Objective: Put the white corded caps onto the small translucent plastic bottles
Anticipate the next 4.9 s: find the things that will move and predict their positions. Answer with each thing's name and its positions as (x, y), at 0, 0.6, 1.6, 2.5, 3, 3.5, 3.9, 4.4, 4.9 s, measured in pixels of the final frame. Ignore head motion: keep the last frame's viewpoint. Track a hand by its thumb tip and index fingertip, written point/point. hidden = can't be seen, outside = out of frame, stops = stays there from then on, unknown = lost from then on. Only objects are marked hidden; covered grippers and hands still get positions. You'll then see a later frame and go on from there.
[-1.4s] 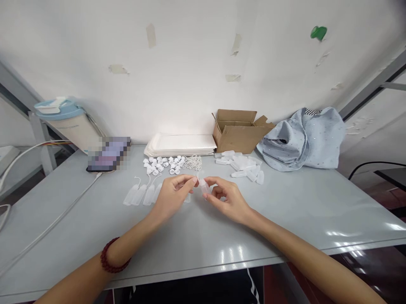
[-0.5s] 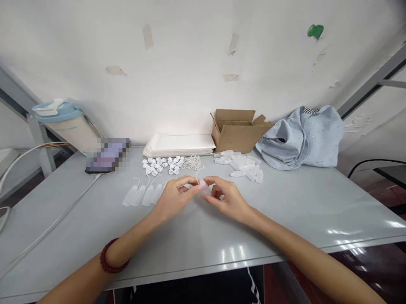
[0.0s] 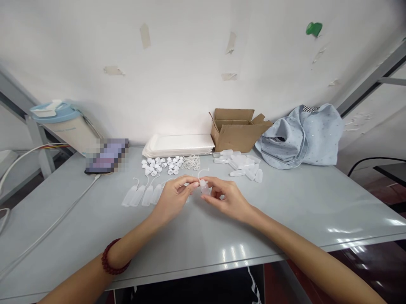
small translucent plastic bottle: (205, 188) (205, 187) (195, 192) stops
small translucent plastic bottle: hidden hidden hidden hidden hidden (226, 172) (222, 174) (218, 179) (207, 185)
white corded cap: (200, 174) (203, 173) (193, 179) (193, 179) (193, 179) (193, 179) (193, 179) hidden hidden
white corded cap: hidden hidden hidden hidden hidden (194, 155) (186, 148) (195, 175) (199, 180)
left hand: (198, 183)/(200, 186) (196, 189)/(203, 183) (196, 196)/(199, 185) (192, 190)/(194, 182) (193, 169)/(197, 168) (196, 158)/(196, 162) (187, 147)/(186, 149) (194, 176)/(195, 177) (198, 180)/(202, 182)
right hand: (203, 196)/(199, 181) (201, 195)/(202, 186) (200, 192)/(198, 189) (222, 175)/(215, 171) (241, 177)/(228, 174) (233, 176)/(223, 174) (223, 178)/(216, 173) (226, 181)/(216, 177) (208, 192)/(204, 185)

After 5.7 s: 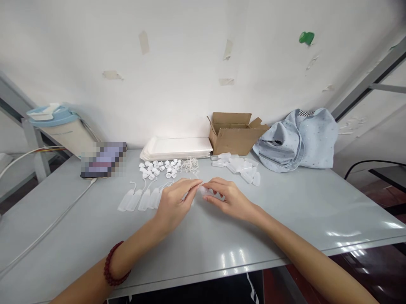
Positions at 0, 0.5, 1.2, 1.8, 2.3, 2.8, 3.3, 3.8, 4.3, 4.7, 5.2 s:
small translucent plastic bottle: (205, 192) (207, 192) (208, 190) (210, 192) (206, 192) (198, 193) (197, 195) stops
white corded cap: (201, 183) (203, 179) (205, 172) (209, 170) (203, 171) (197, 180) hidden hidden hidden hidden (195, 181)
left hand: (197, 186)/(205, 183) (198, 190)/(209, 185) (198, 188)/(208, 183) (212, 206)/(213, 182) (203, 197)/(209, 182) (197, 198)/(203, 185) (196, 201)/(202, 188) (197, 190)/(198, 181) (208, 186)/(202, 178) (201, 175)/(200, 167) (177, 158)/(184, 157)
right hand: (205, 197)/(200, 191) (205, 196)/(201, 192) (206, 191)/(203, 184) (209, 186)/(204, 187) (205, 188)/(200, 187) (203, 195)/(201, 196) (207, 188)/(204, 188) (222, 172)/(220, 167) (221, 171)/(218, 169) stops

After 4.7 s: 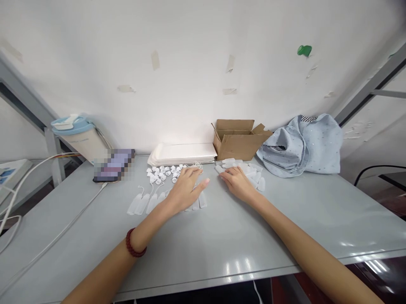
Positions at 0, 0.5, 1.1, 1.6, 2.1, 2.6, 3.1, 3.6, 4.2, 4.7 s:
small translucent plastic bottle: hidden (229, 178) (220, 186) (211, 195) (214, 195) (216, 191) (213, 192) (214, 192) stops
white corded cap: hidden (189, 162) (203, 180) (206, 187) (209, 182) (208, 180) (211, 183) (209, 184) (213, 174) (213, 175)
left hand: (207, 180)/(205, 172) (184, 163)/(190, 163) (201, 185)/(204, 183) (204, 190)/(211, 191) (205, 192)/(214, 191) (205, 198)/(219, 196) (204, 189)/(214, 188) (208, 189)/(210, 189) (205, 188)/(210, 186) (213, 200)/(216, 185)
right hand: (226, 177)/(219, 177) (225, 178)/(221, 177) (216, 190)/(220, 193) (206, 202)/(218, 206) (208, 198)/(217, 203) (210, 193)/(218, 200) (209, 197)/(207, 183) (211, 196)/(209, 187) (215, 187)/(210, 191) (213, 189)/(205, 191)

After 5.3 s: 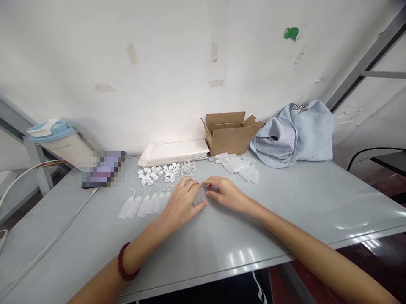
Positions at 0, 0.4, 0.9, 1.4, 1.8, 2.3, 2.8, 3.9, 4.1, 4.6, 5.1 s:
small translucent plastic bottle: hidden hidden hidden hidden (222, 171) (215, 171) (201, 185) (203, 188) stops
white corded cap: hidden hidden hidden hidden (179, 156) (185, 171) (195, 179) (199, 183) (198, 182) (196, 182) (193, 179)
left hand: (204, 201)/(205, 188) (203, 201)/(207, 189) (190, 181)/(194, 177) (193, 180)/(194, 174) (171, 161)/(179, 156) (181, 173)/(182, 171) (193, 185)/(198, 181) (193, 187)/(200, 186) (194, 187)/(201, 185) (199, 185)/(201, 188) (200, 187)/(204, 195)
right hand: (208, 192)/(200, 187) (208, 195)/(200, 190) (221, 174)/(212, 171) (223, 173)/(222, 168) (224, 173)/(221, 171) (215, 174)/(214, 175) (204, 190)/(201, 180) (205, 191)/(199, 183) (205, 190)/(199, 182) (205, 191)/(199, 184) (202, 196)/(199, 182)

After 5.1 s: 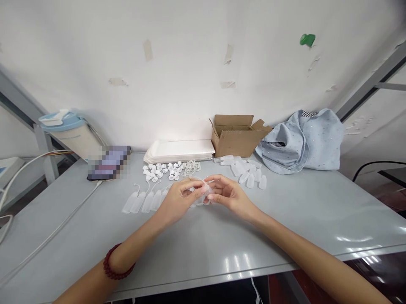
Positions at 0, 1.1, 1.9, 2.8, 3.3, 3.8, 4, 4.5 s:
white corded cap: (200, 179) (205, 171) (210, 176) (209, 178) stops
left hand: (207, 188)/(210, 196) (203, 185)/(203, 179) (212, 198)/(215, 185) (213, 202)/(214, 190) (187, 175)/(191, 180) (192, 174)/(194, 170) (188, 166)/(191, 162) (182, 162)/(187, 158)
right hand: (209, 196)/(205, 182) (209, 191)/(204, 180) (214, 184)/(207, 184) (215, 188)/(209, 188) (232, 170)/(226, 166) (239, 175)/(231, 169) (236, 175)/(230, 169) (234, 174)/(231, 176)

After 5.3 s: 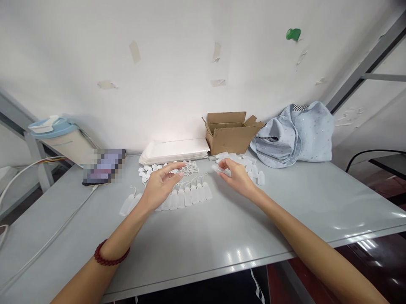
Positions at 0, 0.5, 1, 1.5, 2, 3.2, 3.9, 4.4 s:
small translucent plastic bottle: (218, 169) (211, 175) (208, 179) (204, 186) (207, 187) (212, 191) stops
small translucent plastic bottle: hidden hidden hidden hidden hidden hidden (231, 166) (219, 168)
white corded cap: (187, 165) (198, 170) (200, 173) (200, 174) (204, 165) hidden (209, 175) (209, 175)
white corded cap: hidden hidden hidden hidden hidden hidden (196, 168) (186, 174)
left hand: (184, 172)/(186, 166) (189, 176)/(194, 169) (197, 182)/(198, 174) (203, 185)/(202, 182) (208, 196)/(209, 178) (214, 196)/(218, 185) (197, 170)/(198, 174) (185, 177)/(185, 179)
right hand: (220, 173)/(219, 168) (214, 178)/(212, 170) (210, 183)/(202, 174) (205, 193)/(201, 184) (210, 182)/(199, 178) (232, 169)/(228, 166) (235, 169)/(230, 165) (223, 173)/(218, 165)

